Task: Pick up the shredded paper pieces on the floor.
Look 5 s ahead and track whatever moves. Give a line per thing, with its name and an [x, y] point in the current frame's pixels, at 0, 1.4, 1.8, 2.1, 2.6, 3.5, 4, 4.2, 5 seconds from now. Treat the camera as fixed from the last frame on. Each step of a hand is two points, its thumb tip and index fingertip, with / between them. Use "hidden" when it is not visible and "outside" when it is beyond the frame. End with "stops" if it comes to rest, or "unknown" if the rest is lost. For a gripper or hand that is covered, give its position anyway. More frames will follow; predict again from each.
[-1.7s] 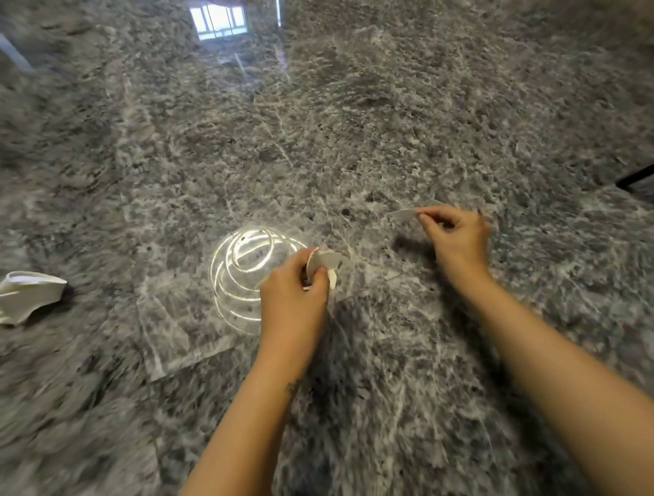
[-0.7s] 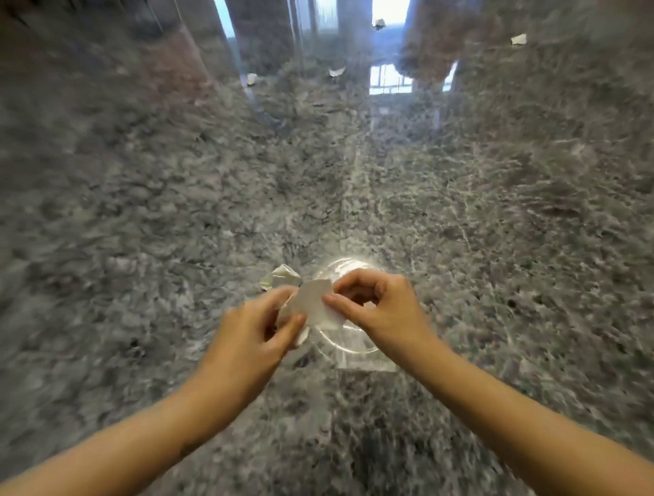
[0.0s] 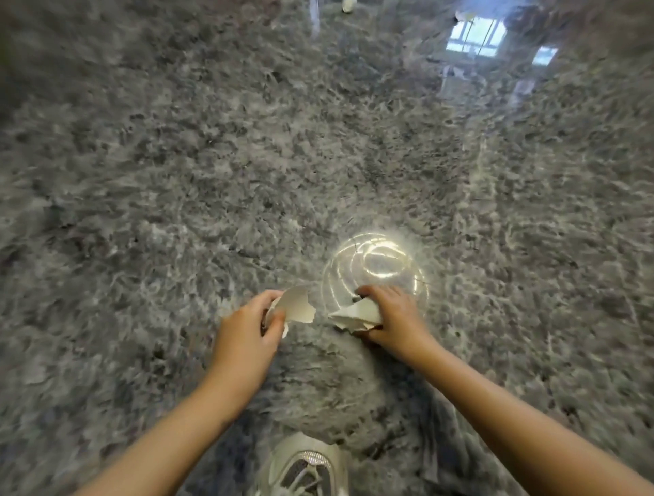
bunch of torn paper cup pieces: [290, 308] [339, 299] [333, 264] [287, 95] outside outside outside outside outside
large curved paper cup piece: [356, 315] [347, 298] [336, 260] [291, 77] hidden outside outside outside hidden
small ragged paper scrap: [348, 5] [348, 5] [348, 5] [348, 5] [348, 5] [348, 5] [348, 5] [346, 5] outside
left hand: [282, 308]/[289, 296] [377, 311]/[356, 267] [361, 269]/[344, 236] [328, 88]/[301, 75] outside outside outside outside outside
right hand: [352, 328]/[355, 292] [360, 312]/[363, 264] [368, 262]/[373, 218] [402, 69]/[413, 44] unknown

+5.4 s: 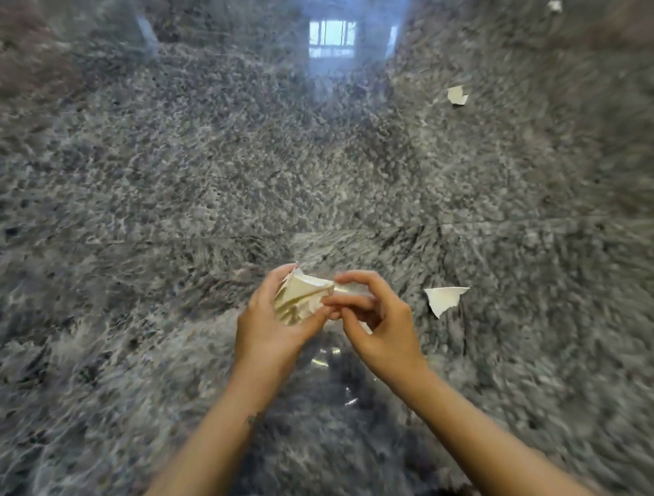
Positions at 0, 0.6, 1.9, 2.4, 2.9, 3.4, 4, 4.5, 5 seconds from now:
bunch of torn paper cup pieces: [301, 296] [406, 290] [412, 285] [432, 288] [475, 98] [500, 45] [451, 78] [450, 85] [482, 78]
triangular paper scrap: [445, 299] [439, 300] [443, 327] [457, 312] hidden hidden hidden hidden hidden
notched paper scrap: [457, 95] [457, 95] [457, 95] [457, 95] [457, 95] [457, 95] [451, 104] [471, 106] [488, 93]
left hand: [339, 312]/[305, 269] [425, 306]/[410, 266] [437, 301]/[419, 255] [477, 324]/[433, 251] [490, 127]/[484, 76] [507, 68]/[507, 28] [460, 90]/[449, 67] [460, 92]/[445, 73] [494, 91]/[481, 62]
right hand: [339, 309]/[335, 283] [432, 310]/[450, 277] [443, 315]/[448, 308] [439, 299]/[464, 295] [552, 109]/[554, 102] [555, 72]/[561, 69] [448, 105]/[459, 86] [478, 98]/[474, 97] [488, 83]/[504, 70]

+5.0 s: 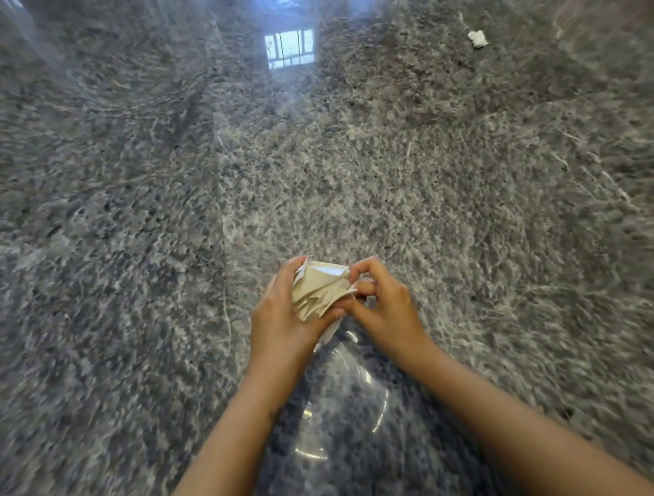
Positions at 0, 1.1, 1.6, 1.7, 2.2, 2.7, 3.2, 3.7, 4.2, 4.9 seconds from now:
bunch of torn paper cup pieces: [320, 289] [646, 162] outside outside outside outside outside outside outside outside
notched paper scrap: [335, 315] [645, 198] hidden hidden hidden hidden hidden hidden hidden hidden
small jagged paper scrap: [477, 39] [477, 39] [477, 39] [477, 39] [477, 39] [477, 39] [477, 39] [477, 39] [477, 39] [490, 10]
left hand: [346, 309]/[313, 259] [652, 190]/outside outside outside outside outside outside outside outside outside
right hand: [332, 295]/[349, 282] [649, 204]/outside outside outside outside outside outside outside outside [493, 4]/[494, 4]

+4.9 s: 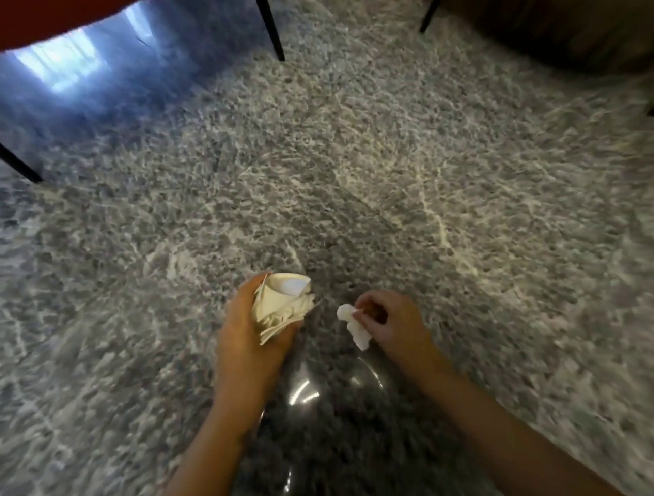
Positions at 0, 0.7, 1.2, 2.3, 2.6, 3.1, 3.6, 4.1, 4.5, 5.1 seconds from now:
bunch of torn paper cup pieces: [282, 304] hidden hidden outside outside outside hidden hidden hidden hidden

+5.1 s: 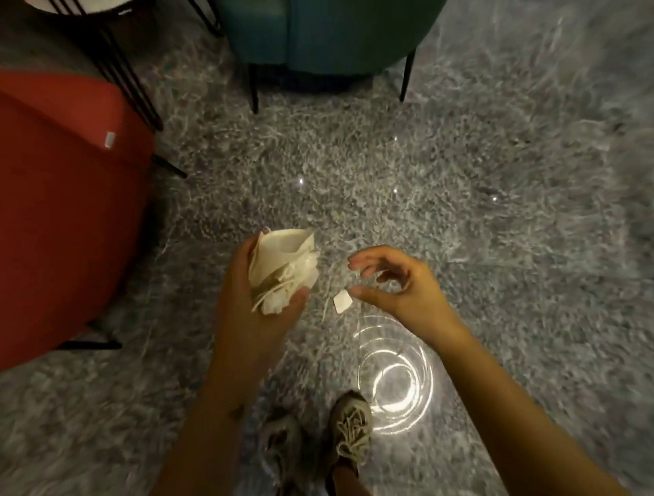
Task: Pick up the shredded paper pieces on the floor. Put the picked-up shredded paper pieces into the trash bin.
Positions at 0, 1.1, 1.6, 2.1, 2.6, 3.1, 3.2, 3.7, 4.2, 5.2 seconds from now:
bunch of torn paper cup pieces: [283, 269] [305, 279] [311, 170] outside hidden hidden hidden hidden hidden hidden
squarish white paper scrap: [342, 301] [337, 298] [344, 173] hidden hidden hidden hidden hidden hidden hidden
left hand: [310, 287]/[269, 232] [318, 284]/[297, 266] [344, 195]/[307, 144] unknown
right hand: [347, 291]/[348, 264] [340, 293]/[340, 287] [339, 182]/[351, 160] unknown

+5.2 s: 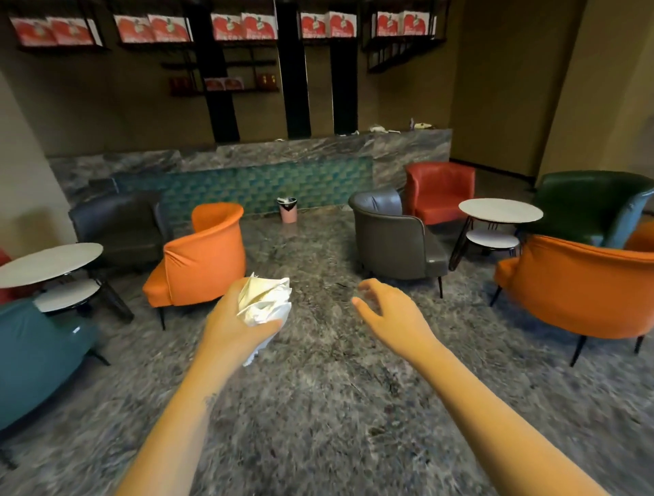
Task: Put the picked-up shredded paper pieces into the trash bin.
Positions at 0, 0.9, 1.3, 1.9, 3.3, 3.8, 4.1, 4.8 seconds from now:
bunch of torn paper cup pieces: [265, 303] [297, 181] [298, 164] [291, 153] [286, 161] [289, 184] [291, 192] [290, 196]
left hand: [279, 309]/[270, 290] [301, 186]/[297, 174] [302, 167]/[296, 159] [294, 155]/[290, 150] [285, 162]/[283, 161] [282, 182]/[282, 181] [283, 191]/[282, 191] [281, 190]/[281, 190]
right hand: [351, 295]/[357, 283] [332, 184]/[334, 182] [320, 166]/[321, 164] [304, 154]/[306, 152] [287, 162]/[287, 160] [288, 184]/[291, 183] [290, 192]/[294, 191] [288, 197]/[292, 196]

